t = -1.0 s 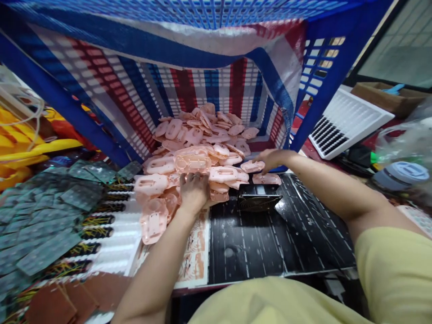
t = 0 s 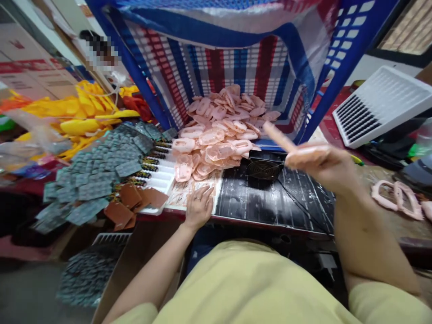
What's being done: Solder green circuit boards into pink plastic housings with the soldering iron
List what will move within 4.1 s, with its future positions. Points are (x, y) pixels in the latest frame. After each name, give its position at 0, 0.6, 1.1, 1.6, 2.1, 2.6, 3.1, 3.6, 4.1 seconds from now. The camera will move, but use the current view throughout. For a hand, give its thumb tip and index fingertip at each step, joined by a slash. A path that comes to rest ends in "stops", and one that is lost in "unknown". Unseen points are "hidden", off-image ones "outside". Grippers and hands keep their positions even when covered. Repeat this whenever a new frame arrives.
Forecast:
pink plastic housing: (279, 138) (228, 184) (232, 185) (231, 187) (238, 185) (234, 184) stops
pink plastic housing: (306, 157) (256, 200) (260, 201) (264, 202) (249, 203) (250, 201) (249, 198) (257, 197) (244, 201)
yellow soldering iron: hidden (353, 196) (353, 196) (353, 196) (353, 196) (353, 196) (353, 196) (333, 197) (312, 198)
small black fan: (263, 170) (263, 170) (263, 170) (263, 170) (263, 170) (262, 167) (260, 157) (262, 163) (262, 163)
left hand: (210, 199)/(213, 189) (223, 197)/(227, 187) (230, 195)/(236, 190) (230, 197)/(236, 193) (235, 195)/(236, 187) (242, 205)/(242, 189) (242, 204)/(246, 192) (260, 212)/(262, 201) (326, 213)/(324, 211)
right hand: (288, 161)/(289, 152) (257, 203)/(254, 187) (266, 211)/(267, 201) (256, 220)/(264, 209) (251, 217)/(248, 208) (271, 169)/(277, 148) (271, 165)/(280, 143) unknown

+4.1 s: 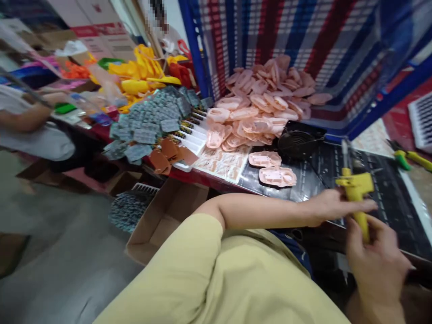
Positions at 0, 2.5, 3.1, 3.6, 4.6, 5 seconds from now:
yellow soldering iron: (355, 192) hidden hidden (308, 171) (303, 174) (300, 173)
green circuit board with wires: hidden hidden (173, 146) (231, 144) (275, 167) (271, 169)
left hand: (376, 206)/(373, 205) (213, 227)/(212, 229) (191, 150)/(191, 147) (222, 135)/(221, 139) (288, 158)/(285, 162) (294, 159)/(284, 163)

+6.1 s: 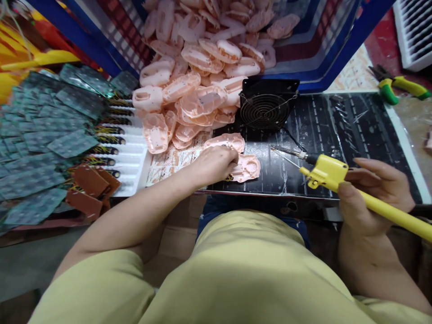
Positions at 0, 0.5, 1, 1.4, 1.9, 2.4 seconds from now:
yellow soldering iron: (336, 179) (295, 193) (287, 191) (301, 184) (275, 173) (294, 186)
green circuit board with wires: (213, 179) (209, 187) (210, 187) (209, 187) hidden hidden
left hand: (233, 165)/(231, 167) (237, 170)/(233, 173) (234, 169)/(231, 173) (234, 169)/(232, 172) (236, 168)/(234, 169) (237, 172)/(237, 173)
right hand: (335, 183)/(360, 163) (290, 195)/(296, 185) (280, 197)/(292, 199) (296, 191)/(308, 190) (261, 188)/(260, 184) (273, 216)/(276, 186)

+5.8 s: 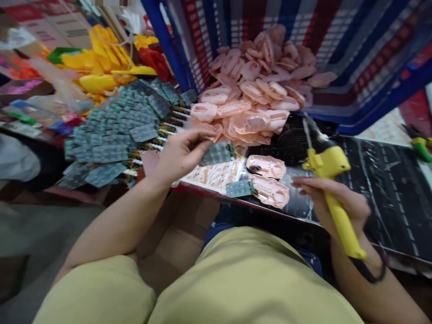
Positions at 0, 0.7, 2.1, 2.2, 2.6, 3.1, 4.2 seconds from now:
yellow soldering iron: (331, 175) (314, 170) (319, 181) (318, 181) (313, 178) (320, 176) (324, 191)
green circuit board with wires: (217, 154) (265, 180) hidden hidden hidden hidden hidden
left hand: (212, 143)/(216, 137) (277, 188)/(290, 170) (263, 161)/(263, 163) stops
right hand: (296, 192)/(301, 183) (283, 184)/(290, 174) (312, 187)/(322, 176) (311, 186)/(321, 180) (307, 186)/(316, 181) (314, 184)/(323, 178) (316, 196)/(328, 193)

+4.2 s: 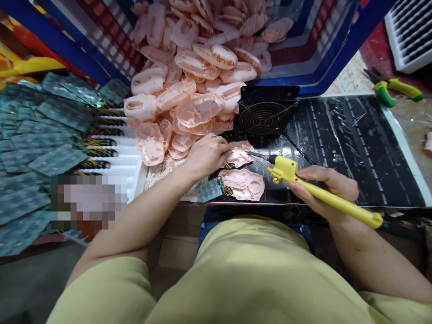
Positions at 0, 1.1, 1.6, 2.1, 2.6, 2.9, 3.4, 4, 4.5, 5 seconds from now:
pink plastic housing: (238, 153) (238, 153) (238, 153) (237, 150) (184, 231) (181, 242) stops
pink plastic housing: (242, 184) (242, 184) (242, 184) (251, 185) (192, 245) (187, 260) stops
yellow soldering iron: (294, 176) (281, 169) (298, 170) (353, 186) (328, 190) (333, 197) (341, 187) (305, 182) (268, 178) (291, 182)
green circuit board with wires: hidden hidden hidden (208, 157) (186, 208) (172, 243) stops
pink plastic housing: (150, 143) (150, 143) (150, 143) (150, 143) (150, 143) (149, 137) (163, 142) (237, 185) (238, 182) (258, 183)
pink plastic housing: hidden hidden hidden hidden hidden hidden hidden (164, 149) (188, 177) (216, 162)
left hand: (230, 152)/(231, 151) (234, 155)/(231, 155) (231, 154)/(230, 156) (255, 193)/(263, 167) (177, 243)/(176, 240) (175, 157)/(165, 135) (172, 173)/(178, 155) (184, 168)/(193, 154) (198, 192)/(201, 187) (225, 170)/(225, 167)
right hand: (287, 183)/(297, 178) (276, 180)/(283, 173) (293, 178)/(303, 168) (344, 189)/(378, 174) (321, 192)/(346, 178) (328, 198)/(361, 192) (329, 190)/(366, 178) (281, 194)/(280, 190) (258, 192)/(252, 186) (275, 193)/(270, 188)

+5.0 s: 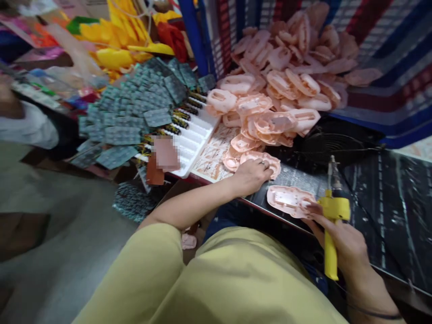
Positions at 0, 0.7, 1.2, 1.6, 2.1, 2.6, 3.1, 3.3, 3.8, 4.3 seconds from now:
yellow soldering iron: (333, 216) (330, 214) (331, 205) (294, 184) (335, 237) (350, 232) (365, 228) (337, 212) (390, 240) (347, 250)
brown-backed circuit board with wires: hidden (166, 160) (163, 141) (251, 186) (279, 216) (292, 224) (243, 205) (243, 204) hidden hidden
pink plastic housing: (292, 202) (282, 199) (284, 199) (283, 195) (283, 195) (283, 195) (283, 195) (283, 196) (286, 199) (289, 200)
pink plastic housing: (262, 166) (273, 164) stops
left hand: (268, 176)/(267, 174) (180, 133)/(173, 130) (153, 122)/(153, 116) (233, 178)/(234, 177) (275, 209)/(274, 209) (301, 227)/(284, 214) (287, 193)/(283, 195) (278, 190)/(279, 193) stops
right hand: (307, 219)/(306, 212) (302, 213)/(307, 206) (300, 202)/(302, 199) (262, 198)/(270, 190) (298, 236)/(289, 231) unknown

